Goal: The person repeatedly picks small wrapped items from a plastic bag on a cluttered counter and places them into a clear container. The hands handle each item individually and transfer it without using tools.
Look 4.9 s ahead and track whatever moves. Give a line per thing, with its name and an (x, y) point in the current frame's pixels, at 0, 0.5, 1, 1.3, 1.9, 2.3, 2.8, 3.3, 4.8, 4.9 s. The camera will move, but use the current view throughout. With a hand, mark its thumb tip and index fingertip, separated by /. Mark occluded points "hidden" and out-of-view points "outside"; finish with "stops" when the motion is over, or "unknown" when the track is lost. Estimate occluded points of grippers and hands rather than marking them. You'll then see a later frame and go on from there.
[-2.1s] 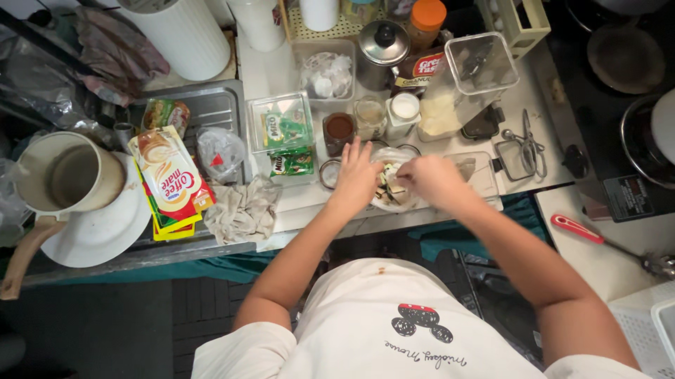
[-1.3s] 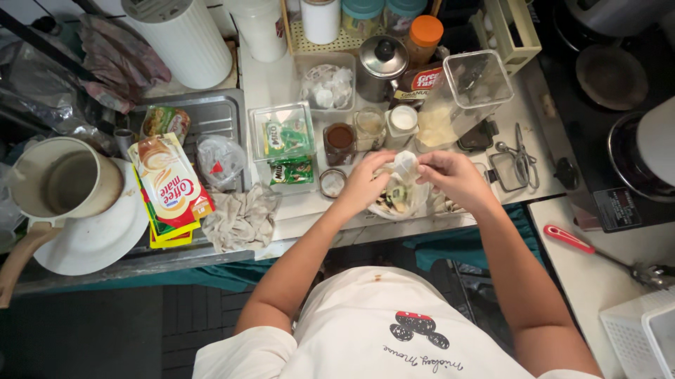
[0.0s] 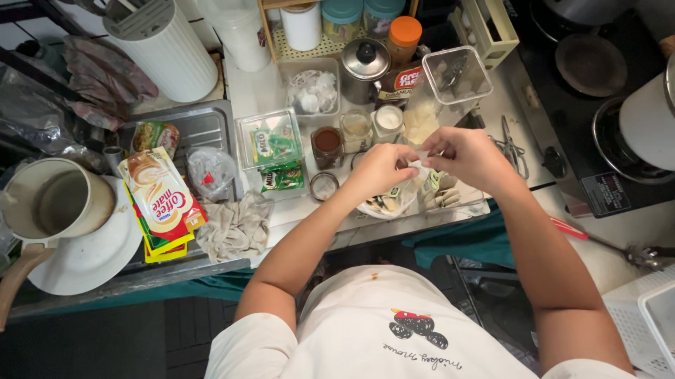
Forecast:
clear plastic bag of tea bags: (387, 197) (387, 197) (387, 197) (387, 197) (374, 195) (378, 193) (386, 197) stops
tea bag with green tag: (419, 159) (431, 158) (447, 180) hidden hidden hidden hidden hidden hidden hidden
tea bag with green tag: hidden hidden hidden hidden hidden (380, 186) (389, 169) (387, 159) (416, 148) (418, 149)
left hand: (415, 173)/(414, 161) (429, 161)/(429, 152) (401, 168)/(400, 157) (378, 165)/(375, 155) (364, 205)/(364, 179) (365, 183)/(364, 169) (385, 171)/(379, 164) (382, 155)/(386, 153) (393, 139)/(407, 149) (402, 146)/(410, 147)
right hand: (428, 163)/(427, 149) (434, 162)/(435, 148) (457, 176)/(452, 175) (463, 170)/(457, 167) (378, 198)/(380, 189) (383, 188)/(380, 178) (404, 169)/(399, 162) (397, 170)/(393, 152) (428, 156)/(424, 150) (425, 158)/(422, 151)

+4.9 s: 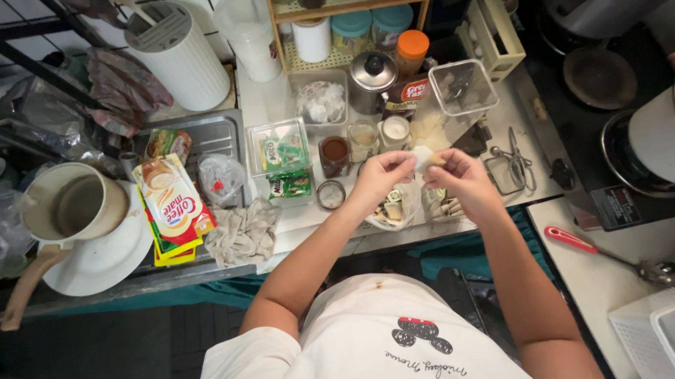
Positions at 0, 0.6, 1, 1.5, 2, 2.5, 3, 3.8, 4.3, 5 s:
tea bag with green tag: (425, 159) (459, 184) (460, 188) hidden hidden hidden hidden hidden hidden hidden
tea bag with green tag: hidden hidden hidden hidden hidden hidden (384, 200) (390, 183) (393, 178) (400, 167)
left hand: (409, 156)/(417, 157) (420, 176)/(420, 166) (404, 176)/(404, 166) (379, 195)/(375, 185) (363, 211)/(369, 191) (359, 202)/(367, 182) (357, 202)/(368, 184) (385, 192)/(393, 171) (396, 185)/(395, 177) (397, 157)/(394, 154)
right hand: (432, 168)/(429, 160) (464, 183)/(465, 177) (467, 186)/(465, 184) (422, 193)/(417, 187) (401, 222)/(398, 210) (380, 219)/(374, 213) (392, 195)/(389, 191) (401, 177)/(400, 174) (415, 159)/(412, 159) (424, 164)/(420, 158)

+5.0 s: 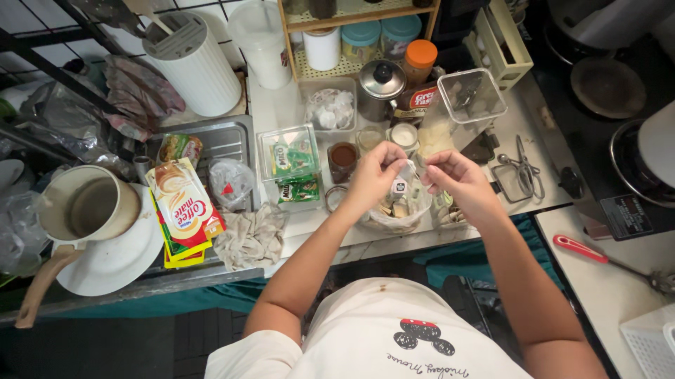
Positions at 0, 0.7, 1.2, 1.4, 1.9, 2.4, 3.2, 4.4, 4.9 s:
tea bag with green tag: (407, 172) (413, 164) (418, 180) (420, 164) (427, 171) (459, 195) hidden hidden hidden
tea bag with green tag: hidden hidden hidden hidden hidden hidden (391, 181) (428, 169) (455, 194)
left hand: (404, 162)/(401, 158) (412, 162)/(407, 143) (420, 172)/(418, 154) (428, 183)/(421, 159) (424, 169)/(424, 149) (420, 175)/(417, 162) (391, 179)/(388, 171) (429, 180)/(427, 169) (431, 185)/(430, 174)
right hand: (431, 169)/(427, 162) (422, 173)/(423, 171) (428, 172)/(424, 170) (426, 166)/(423, 159) (431, 176)/(435, 157) (462, 196)/(460, 187) (467, 191)/(469, 179) (434, 171)/(437, 165) (456, 201)/(454, 192)

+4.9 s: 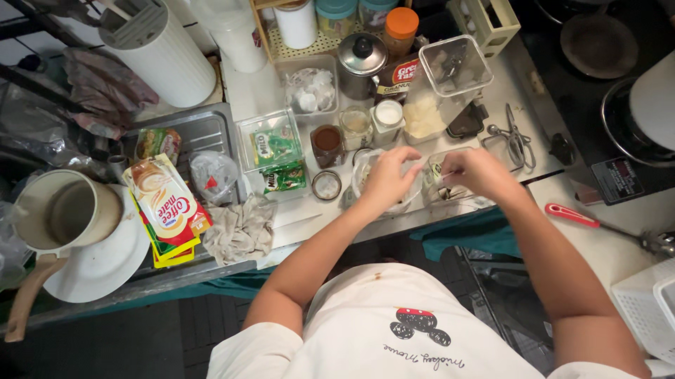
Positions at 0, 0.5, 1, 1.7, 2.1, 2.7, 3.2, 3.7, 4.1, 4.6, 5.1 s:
tea bag with green tag: hidden hidden hidden (380, 180) (395, 168) (379, 155) (402, 150) (385, 133) (398, 171) (395, 156) (403, 153)
left hand: (419, 168)/(418, 156) (382, 162)/(378, 153) (358, 203)/(361, 182) (368, 193)/(369, 173) (402, 178)/(398, 166) (372, 159)/(370, 156) (387, 154)/(389, 144) (371, 131)/(371, 121) (393, 159)/(394, 130) (390, 163)/(395, 152) (396, 157)/(408, 137)
right hand: (446, 182)/(444, 173) (438, 187)/(438, 178) (379, 191)/(374, 185) (391, 181)/(390, 172) (413, 166)/(409, 158) (414, 177)/(413, 179) (391, 187)/(392, 161) (417, 159)/(408, 163) (409, 159)/(406, 154) (394, 161)/(396, 154) (405, 157)/(414, 144)

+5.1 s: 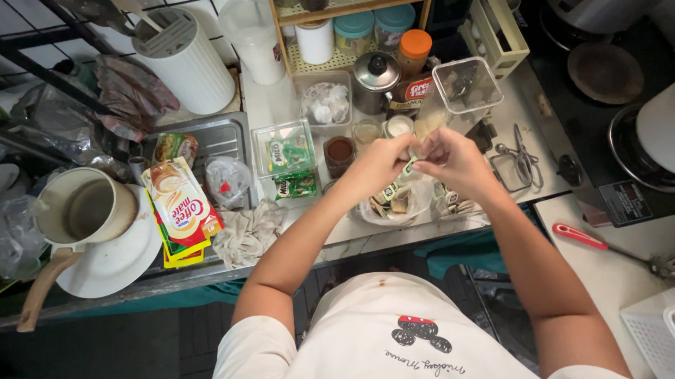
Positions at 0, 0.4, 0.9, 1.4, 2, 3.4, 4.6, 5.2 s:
tea bag with green tag: (412, 161) (460, 174) (451, 185) (447, 186) hidden hidden hidden hidden
tea bag with green tag: hidden hidden hidden hidden hidden (410, 164) (452, 162) (449, 193)
left hand: (406, 165)/(418, 146) (403, 173)/(408, 154) (383, 175)/(381, 168) (372, 189)/(378, 175) (384, 186)/(386, 165) (405, 158)/(404, 162) (417, 168)/(415, 153) (402, 170)/(399, 156)
right hand: (415, 165)/(424, 153) (465, 178)/(463, 172) (458, 188)/(453, 181) (450, 190)/(446, 175) (405, 185)/(404, 183) (411, 171)/(405, 151) (452, 170)/(454, 164) (454, 199)/(449, 188)

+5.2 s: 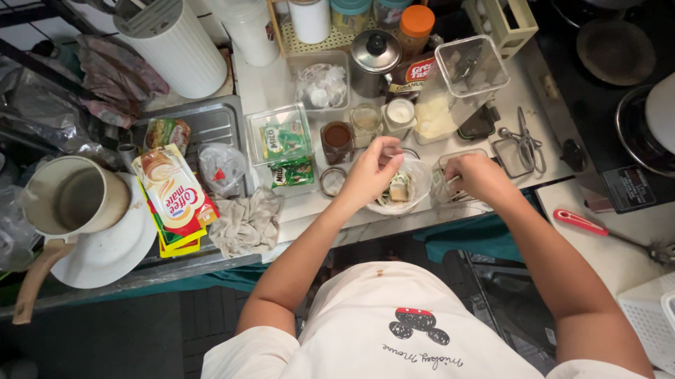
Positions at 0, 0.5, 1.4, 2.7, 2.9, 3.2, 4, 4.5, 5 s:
tea bag with green tag: hidden hidden (408, 183) (393, 170) (400, 162) (397, 152) (465, 164) (451, 190) hidden
left hand: (401, 159)/(397, 144) (380, 180)/(374, 170) (383, 177)/(385, 163) (399, 159)/(397, 153) (397, 164)/(396, 150) (395, 149)/(399, 137) (402, 150)/(394, 122) (386, 151)/(377, 124) (378, 188)/(377, 180)
right hand: (454, 188)/(449, 176) (424, 170)/(419, 164) (416, 177)/(411, 176) (407, 168)/(395, 154) (409, 160)/(398, 135) (399, 164)/(392, 144) (466, 172)/(465, 160) (451, 199)/(447, 187) (403, 185)/(398, 180)

